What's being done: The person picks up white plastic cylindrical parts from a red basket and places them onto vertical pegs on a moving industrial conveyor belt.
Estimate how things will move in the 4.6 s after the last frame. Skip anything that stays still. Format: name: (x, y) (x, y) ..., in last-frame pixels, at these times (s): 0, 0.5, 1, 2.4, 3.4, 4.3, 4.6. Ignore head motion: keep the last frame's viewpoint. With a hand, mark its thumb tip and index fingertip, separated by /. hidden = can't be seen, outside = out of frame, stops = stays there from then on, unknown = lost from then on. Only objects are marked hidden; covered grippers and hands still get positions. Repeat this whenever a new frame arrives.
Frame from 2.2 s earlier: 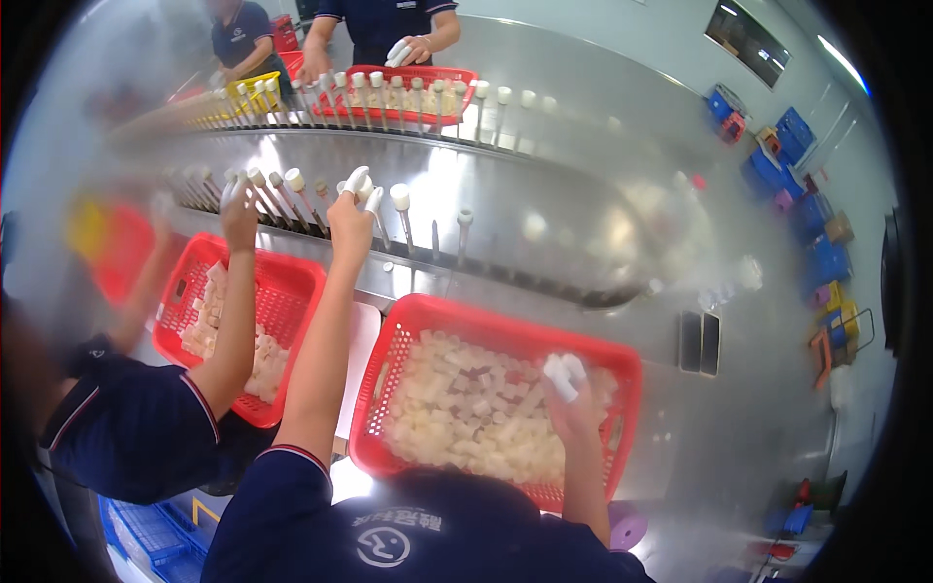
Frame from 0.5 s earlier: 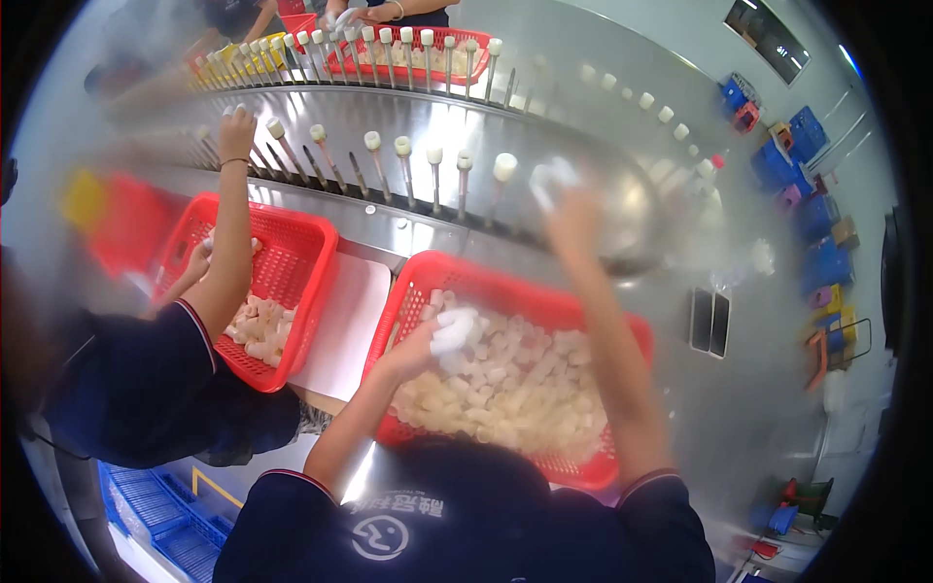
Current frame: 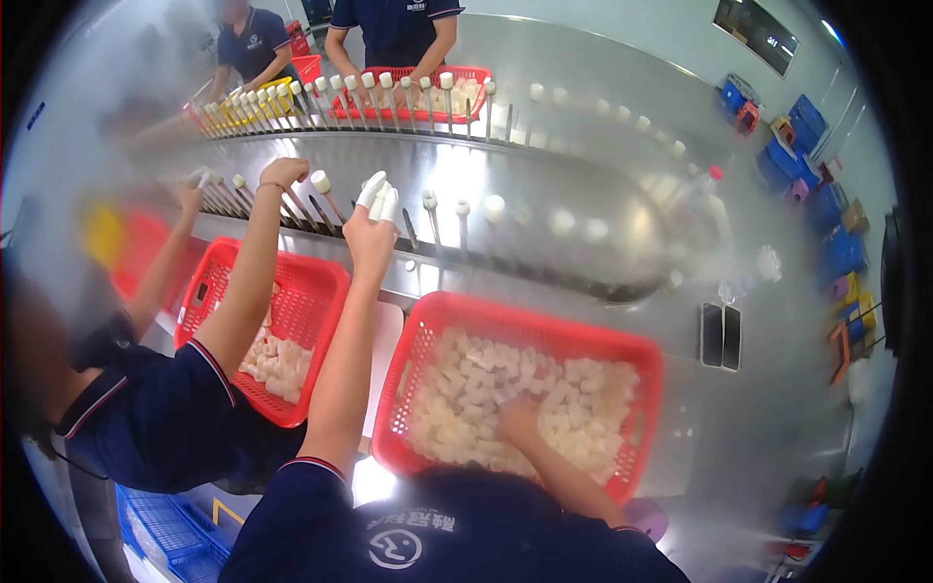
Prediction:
handful of white plastic cylinders: (376, 201) (440, 217) hidden hidden hidden hidden hidden
handful of white plastic cylinders: hidden hidden (471, 352) (508, 200) hidden hidden hidden
handful of white plastic cylinders: hidden hidden (564, 389) (602, 368) (591, 359) (595, 429) (586, 423)
handful of white plastic cylinders: hidden hidden hidden hidden (557, 358) (497, 313) (452, 191)
left hand: (386, 201)/(373, 182) (448, 235)/(440, 228) (477, 337)/(483, 339) (520, 207)/(508, 186) (561, 370)/(562, 342) (492, 314)/(500, 295) (471, 194)/(463, 187)
right hand: (498, 420)/(500, 403) (522, 410)/(521, 408) (554, 393)/(553, 389) (619, 357)/(601, 348) (593, 352)/(582, 342) (592, 444)/(579, 431) (586, 438)/(569, 430)

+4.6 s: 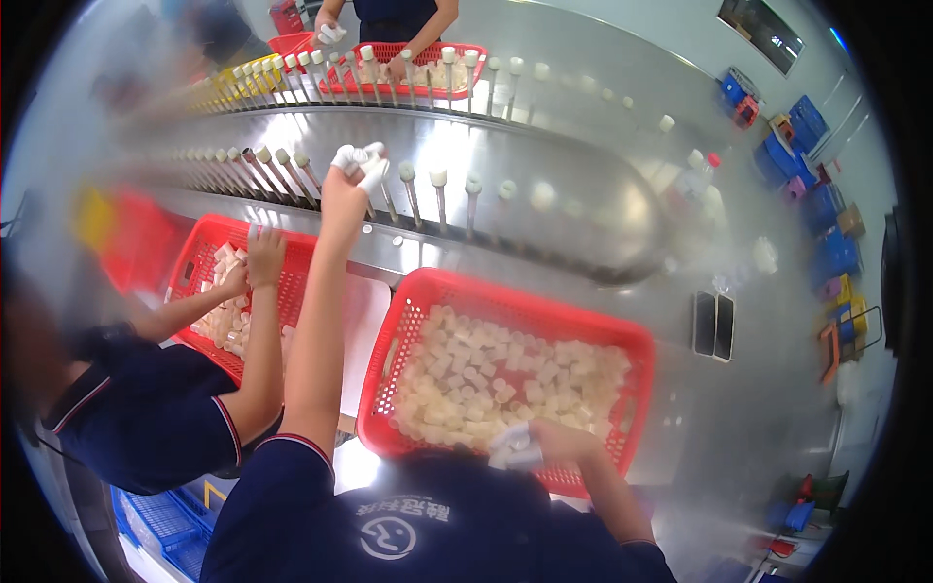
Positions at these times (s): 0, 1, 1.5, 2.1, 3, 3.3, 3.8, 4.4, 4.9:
handful of white plastic cylinders: (513, 446) (570, 203) (602, 311) hidden hidden hidden hidden hidden hidden
handful of white plastic cylinders: hidden hidden hidden (467, 323) (458, 174) (498, 195) hidden hidden hidden
handful of white plastic cylinders: hidden hidden hidden (541, 410) (542, 438) (572, 322) (570, 205) (620, 225) hidden
handful of white plastic cylinders: hidden hidden hidden hidden hidden hidden (453, 362) (469, 319) (470, 161)
left hand: (382, 167)/(375, 158) (466, 384)/(464, 379) (469, 388)/(470, 381) (473, 316)/(481, 307) (464, 177)/(458, 156) (511, 225)/(497, 206) (450, 349)/(463, 342) (472, 319)/(482, 302) (478, 174)/(470, 164)
right hand: (510, 465)/(493, 452) (563, 211)/(572, 191) (602, 296)/(606, 285) (536, 418)/(532, 405) (534, 445)/(528, 435) (566, 336)/(567, 307) (560, 214)/(568, 200) (609, 231)/(614, 223) (557, 389)/(560, 379)

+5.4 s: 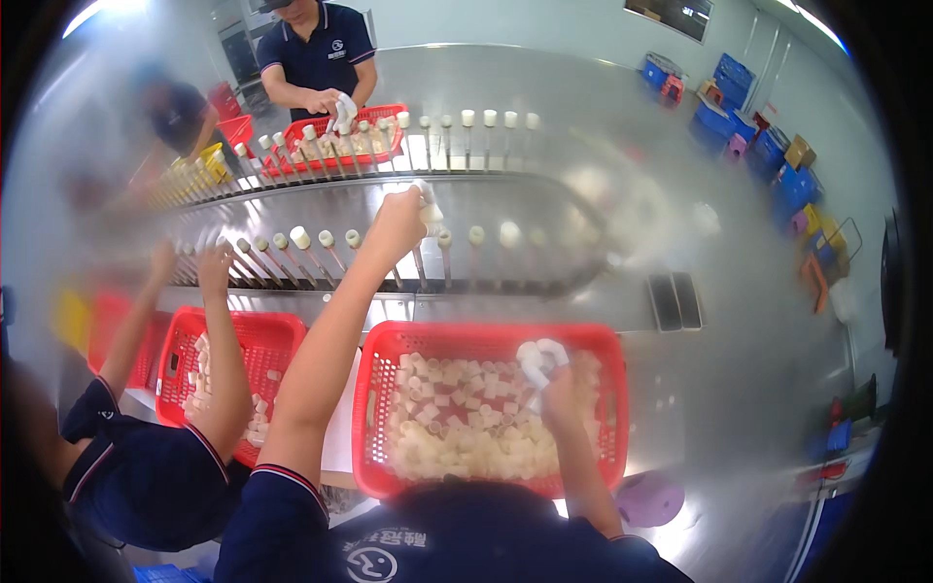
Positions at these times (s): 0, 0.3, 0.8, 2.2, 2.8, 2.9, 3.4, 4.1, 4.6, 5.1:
handful of white plastic cylinders: (541, 360) (563, 348) (569, 301) (494, 323) (469, 232) (484, 231) hidden hidden hidden hidden
handful of white plastic cylinders: hidden hidden hidden (417, 397) (343, 306) (325, 251) (400, 227) (372, 233) (467, 236) hidden
left hand: (425, 224)/(429, 203) (478, 220)/(477, 216) (503, 356)/(510, 343) (427, 408)/(423, 394) (346, 296)/(355, 292) (332, 245)/(338, 242) (409, 217)/(408, 218) (394, 239)/(383, 220) (478, 258)/(462, 251) (466, 373)/(493, 372)
right hand: (525, 363)/(536, 339) (549, 352)/(564, 328) (548, 294)/(559, 277) (475, 337)/(480, 317) (459, 239)/(464, 221) (475, 239)/(481, 222) (538, 409)/(548, 396) (510, 414)/(506, 406) (526, 447)/(520, 439) (489, 406)/(485, 378)

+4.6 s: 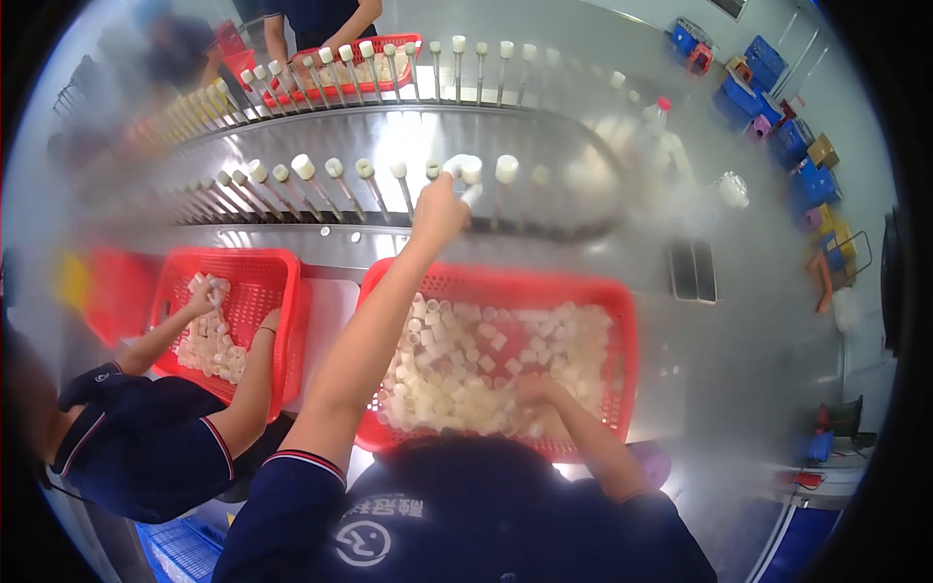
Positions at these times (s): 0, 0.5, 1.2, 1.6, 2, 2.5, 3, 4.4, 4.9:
handful of white plastic cylinders: hidden (482, 342) (497, 332) (510, 421) (560, 376) (578, 163) (626, 205) hidden hidden
handful of white plastic cylinders: hidden (460, 349) (407, 323) (340, 162) (431, 163) (532, 168) hidden hidden hidden
handful of white plastic cylinders: hidden hidden hidden hidden hidden hidden (447, 299) (373, 285) (347, 312)
handful of white plastic cylinders: hidden hidden hidden hidden hidden hidden hidden (464, 152) (465, 228)
left hand: (475, 198)/(457, 190) (452, 326)/(483, 327) (398, 313)/(411, 300) (359, 162)/(351, 148) (431, 172)/(427, 165) (532, 181)/(521, 179) (450, 282)/(450, 270) (378, 294)/(381, 278) (360, 350)/(362, 345)
right hand: (514, 409)/(508, 399) (474, 365)/(473, 333) (513, 318)/(493, 312) (493, 436)/(498, 430) (551, 379)/(536, 359) (574, 173)/(573, 161) (604, 206)/(607, 204) (456, 170)/(460, 146) (471, 220)/(475, 203)

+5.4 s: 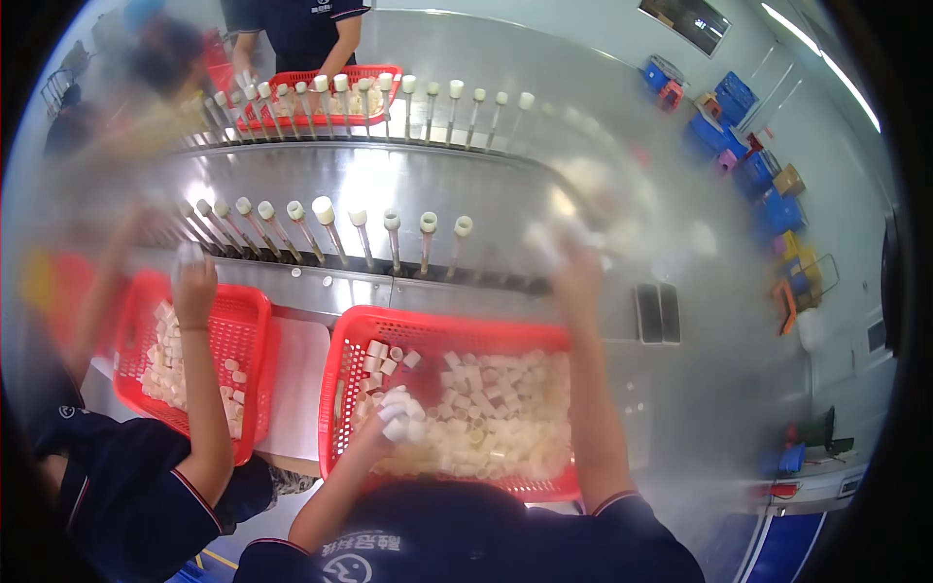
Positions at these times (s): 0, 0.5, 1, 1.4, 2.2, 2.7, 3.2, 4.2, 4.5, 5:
handful of white plastic cylinders: (402, 415) (411, 416) (405, 400) (378, 376) (347, 195) (408, 220) (486, 230) hidden hidden hidden
handful of white plastic cylinders: (558, 240) (550, 223) hidden hidden hidden hidden hidden hidden hidden hidden
handful of white plastic cylinders: hidden hidden hidden hidden hidden (487, 422) (538, 376) (532, 488) (527, 442) (493, 344)
left hand: (402, 409)/(405, 394) (410, 406)/(418, 396) (404, 401)/(412, 378) (358, 359)/(384, 350) (336, 194)/(335, 184) (422, 226)/(398, 219) (492, 257)/(479, 236) (356, 212)/(342, 202) (424, 209)/(411, 198) (469, 350)/(461, 313)
right hand: (546, 247)/(556, 222) (538, 239)/(544, 215) (593, 235)/(592, 221) (471, 404)/(473, 388) (466, 409)/(466, 403) (480, 429)/(478, 418) (540, 360)/(535, 351) (533, 504)/(525, 492) (524, 450)/(512, 437) (480, 351)/(483, 310)

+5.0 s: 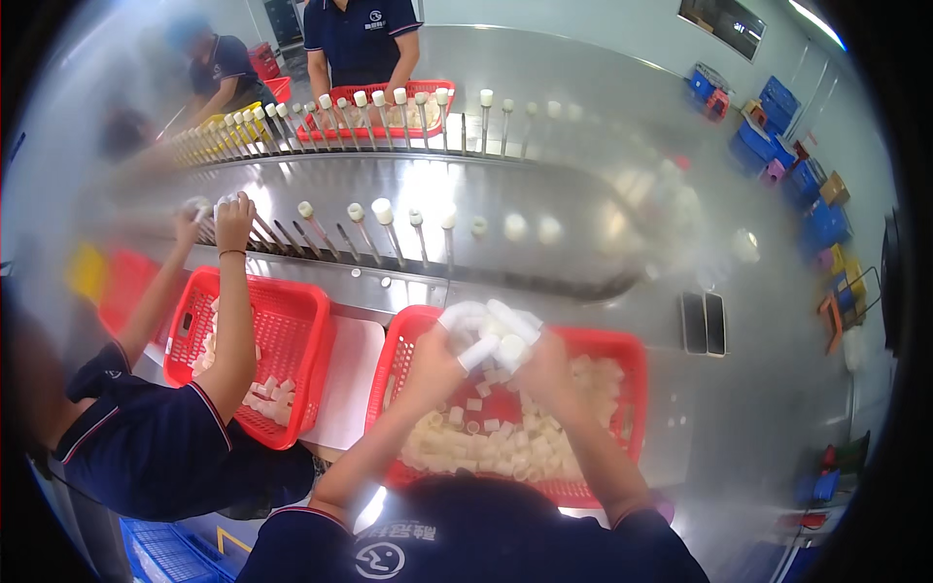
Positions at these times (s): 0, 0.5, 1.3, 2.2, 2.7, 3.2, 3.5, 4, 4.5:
handful of white plastic cylinders: (509, 340) (529, 474) (505, 377) (503, 226) hidden hidden hidden hidden hidden
handful of white plastic cylinders: (471, 332) (399, 224) hidden hidden hidden hidden hidden hidden hidden
handful of white plastic cylinders: hidden hidden (405, 360) (363, 342) (345, 210) hidden hidden hidden hidden
handful of white plastic cylinders: hidden hidden hidden hidden (448, 339) (420, 266) (389, 201) hidden hidden
handful of white plastic cylinders: hidden hidden hidden hidden hidden hidden (339, 330) (326, 271) (406, 211)
left hand: (487, 344)/(482, 310) (403, 232)/(394, 233) (404, 346)/(413, 338) (363, 341)/(374, 325) (347, 219)/(343, 204) (382, 265)/(384, 250) (353, 333)/(354, 315) (337, 284)/(332, 257) (414, 227)/(410, 203)
right hand: (496, 346)/(500, 307) (544, 493)/(528, 479) (500, 392)/(493, 367) (502, 240)/(503, 221) (426, 343)/(446, 323) (403, 267)/(416, 248) (396, 207)/(397, 201) (509, 272)/(515, 256) (447, 330)/(448, 306)

